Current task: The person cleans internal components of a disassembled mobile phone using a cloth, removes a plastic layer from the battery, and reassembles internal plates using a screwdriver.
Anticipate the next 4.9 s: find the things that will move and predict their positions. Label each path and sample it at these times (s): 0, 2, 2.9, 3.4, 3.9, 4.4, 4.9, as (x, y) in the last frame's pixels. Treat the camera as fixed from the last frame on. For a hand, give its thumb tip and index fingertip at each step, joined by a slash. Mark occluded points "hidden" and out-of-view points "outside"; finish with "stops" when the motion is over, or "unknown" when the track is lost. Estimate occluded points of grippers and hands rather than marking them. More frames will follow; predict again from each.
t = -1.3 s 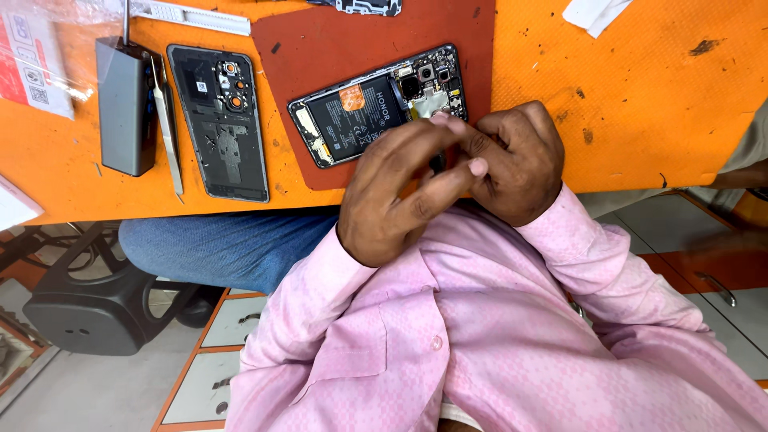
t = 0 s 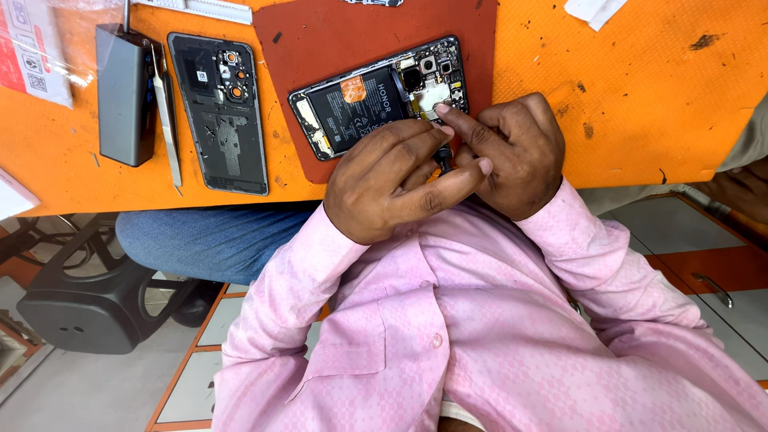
gray precision screwdriver: (442, 156) (347, 40) stops
black and silver motherboard cover plate: (370, 2) (370, 2) (371, 55) (373, 84) (420, 100) (428, 99) (427, 101)
right hand: (467, 143)/(443, 109) (477, 129)/(465, 107) (483, 125)/(471, 102) (483, 122)/(472, 102) (482, 119)/(472, 100) (474, 118)/(475, 97) (467, 121)/(474, 100)

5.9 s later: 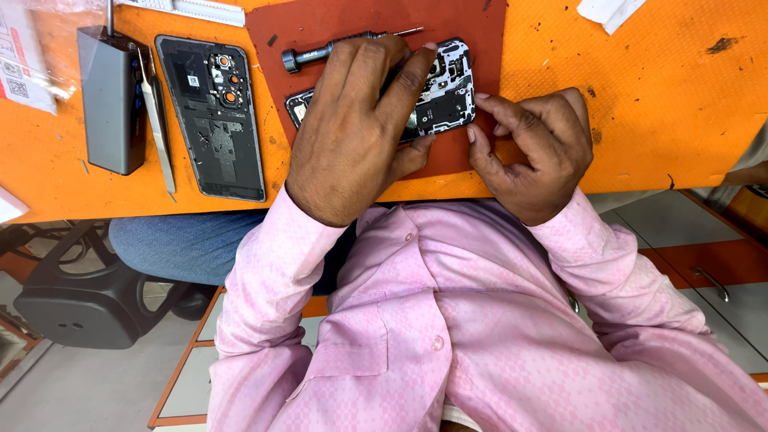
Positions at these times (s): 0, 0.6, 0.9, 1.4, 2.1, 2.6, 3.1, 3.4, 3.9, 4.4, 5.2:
black and silver motherboard cover plate: (432, 98) (429, 100) (429, 100) (429, 100) (424, 106) (427, 123) (425, 128) (425, 124) (426, 118) stops
left hand: (418, 141)/(430, 49) (416, 147)/(426, 52) (415, 145)/(425, 50) (418, 146)/(426, 52) (421, 144)/(411, 39) (416, 159)/(406, 96) (417, 166)/(395, 116) (417, 162)/(395, 114) (418, 155)/(392, 95) (416, 155)/(400, 94) (419, 152)/(407, 94)
right hand: (474, 125)/(481, 101) (472, 126)/(479, 103) (472, 126)/(478, 103) (471, 125)/(476, 104) (472, 125)/(478, 105) (471, 132)/(478, 118) (468, 138)/(472, 126) (468, 137)/(473, 123) (469, 135)/(474, 115) stops

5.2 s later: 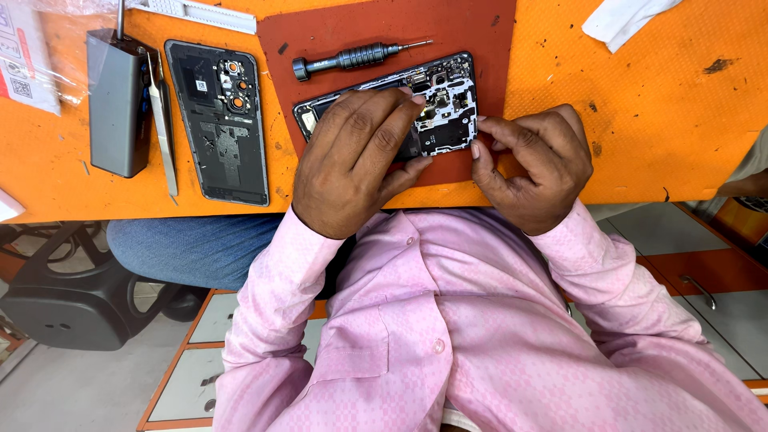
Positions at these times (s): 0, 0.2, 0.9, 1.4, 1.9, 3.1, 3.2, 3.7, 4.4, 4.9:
gray precision screwdriver: (361, 56) (361, 56) (361, 56) (361, 56) (361, 56) (361, 56) (361, 56) (361, 56) (343, 61) (322, 92)
black and silver motherboard cover plate: (434, 124) (434, 126) (435, 114) (434, 113) (433, 113) (434, 112) (433, 113) (461, 138) (525, 134) (523, 129)
left hand: (424, 157)/(415, 99) (422, 159)/(414, 107) (424, 155)/(419, 82) (424, 156)/(425, 75) (422, 154)/(426, 75) (421, 154)/(426, 74) (422, 152)/(423, 74) (443, 172)/(449, 114) (307, 96)/(312, 75) (296, 116)/(293, 103)
right hand: (474, 141)/(482, 121) (474, 140)/(482, 122) (475, 140)/(482, 111) (473, 138)/(480, 109) (469, 136)/(478, 110) (471, 137)/(478, 111) (470, 137)/(481, 108) (464, 159)/(517, 102) (547, 172)/(575, 102) (507, 174)/(534, 138)

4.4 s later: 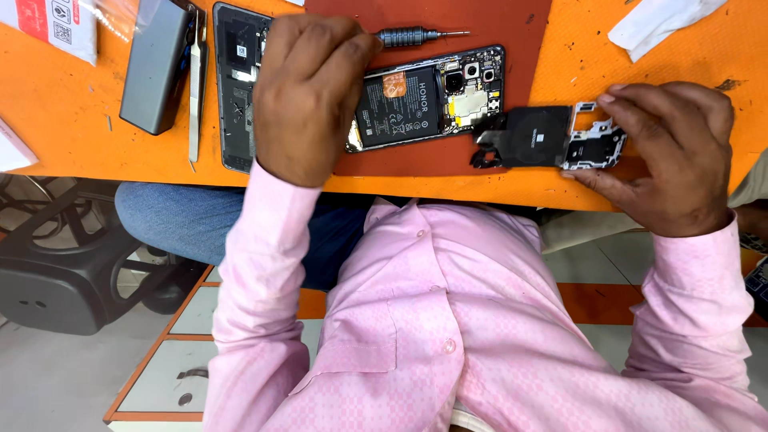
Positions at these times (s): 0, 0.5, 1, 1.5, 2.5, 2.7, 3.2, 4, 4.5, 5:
gray precision screwdriver: (402, 37) (388, 57) (343, 61) (288, 46) (460, 162) (466, 167) (465, 164) (458, 162) (440, 122) (457, 73)
black and silver motherboard cover plate: (552, 136) (551, 130) (554, 119) stops
left hand: (359, 70)/(370, 48) (354, 82)/(359, 64) (371, 58)/(311, 19) (325, 37)/(249, 22) (476, 168)/(448, 156) (482, 171)/(454, 160) (481, 171)/(452, 152) (481, 168)/(447, 146) (459, 129)/(430, 98) (472, 75)/(468, 36)
right hand: (571, 174)/(607, 105) (533, 170)/(563, 137) (462, 177)/(481, 148) (465, 172)/(481, 149) (488, 158)/(508, 133) (491, 156)/(505, 134) (499, 150)/(504, 135) (494, 152)/(503, 136) (482, 157)/(495, 129) (469, 165)/(479, 119)

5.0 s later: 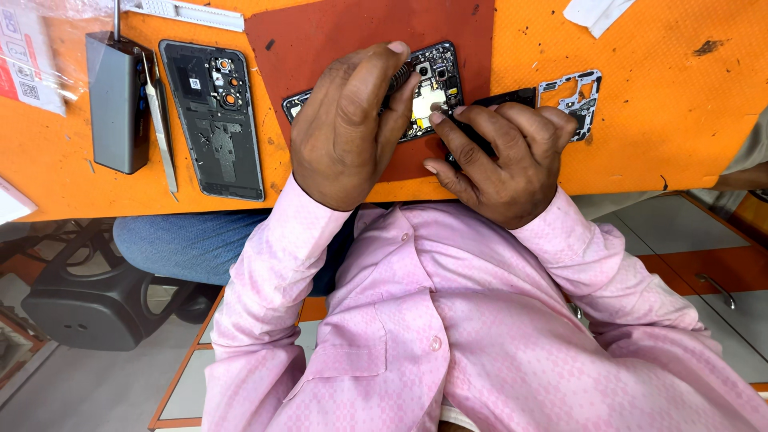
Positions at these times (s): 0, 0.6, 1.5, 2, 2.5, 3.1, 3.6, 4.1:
gray precision screwdriver: (401, 77) (424, 77) hidden hidden hidden hidden hidden hidden
left hand: (416, 78)/(388, 47) (427, 98)/(448, 41) (445, 92)/(443, 32) (433, 93)/(451, 41) (426, 84)/(440, 30) (423, 89)/(440, 39) (411, 73)/(400, 44) outside
right hand: (438, 165)/(439, 118) (438, 165)/(444, 121) (435, 161)/(444, 122) (435, 161)/(444, 121) (434, 160)/(444, 120) (434, 160)/(445, 120) (431, 160)/(444, 120) (455, 180)/(461, 147)

